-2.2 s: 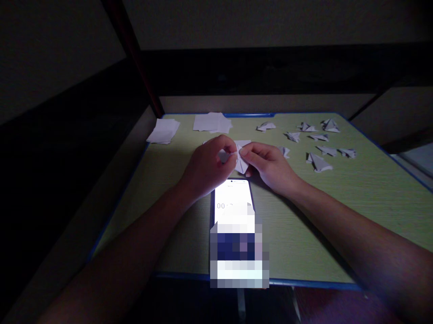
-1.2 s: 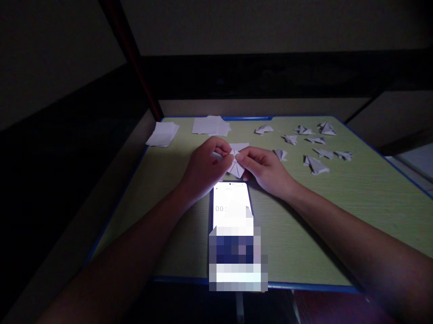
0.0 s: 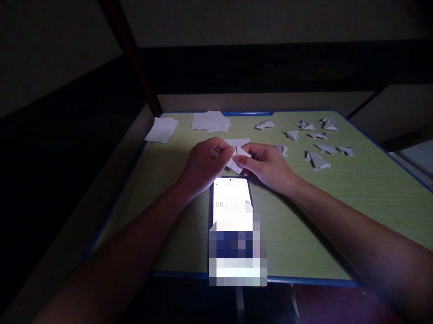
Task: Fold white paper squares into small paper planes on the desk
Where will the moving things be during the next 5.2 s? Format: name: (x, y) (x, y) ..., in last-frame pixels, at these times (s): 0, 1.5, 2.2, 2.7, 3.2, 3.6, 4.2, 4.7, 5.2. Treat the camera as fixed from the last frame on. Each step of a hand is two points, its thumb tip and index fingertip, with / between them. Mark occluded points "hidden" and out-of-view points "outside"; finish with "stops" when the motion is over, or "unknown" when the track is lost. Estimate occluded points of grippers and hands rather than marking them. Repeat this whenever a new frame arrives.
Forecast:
right hand: (230, 158)/(236, 164) (230, 160)/(240, 166) (240, 159)/(241, 163) (231, 157)/(242, 165) (231, 158)/(242, 165) (231, 159)/(243, 166) (233, 160)/(245, 166) (232, 161)/(241, 164) (231, 162)/(244, 166)

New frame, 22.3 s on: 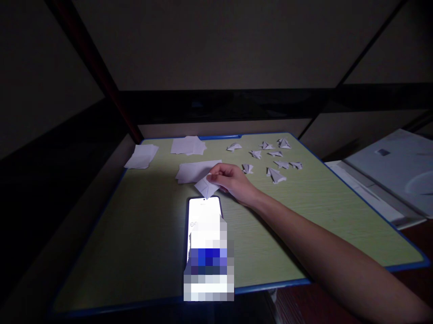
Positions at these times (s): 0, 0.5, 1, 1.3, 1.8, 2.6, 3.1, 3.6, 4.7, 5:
right hand: (205, 178)/(211, 180) (205, 179)/(211, 180) (205, 177)/(211, 179) (209, 172)/(215, 176) (209, 176)/(214, 179) (209, 177)/(215, 179) (211, 175)/(216, 178) (212, 174)/(217, 177) stops

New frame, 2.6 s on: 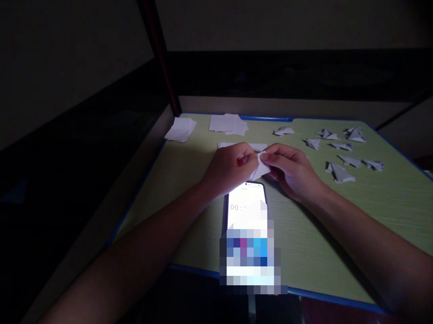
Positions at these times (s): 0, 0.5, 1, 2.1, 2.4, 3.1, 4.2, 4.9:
left hand: (252, 158)/(250, 166) (251, 155)/(243, 166) (248, 159)/(244, 166) (250, 161)/(242, 169) (250, 160)/(243, 169) (256, 163)/(243, 173) stops
right hand: (258, 157)/(264, 162) (261, 156)/(266, 160) (263, 155)/(267, 159) (265, 153)/(269, 158) (266, 152)/(270, 157) (266, 153)/(270, 159) (265, 154)/(268, 159) (261, 156)/(266, 160)

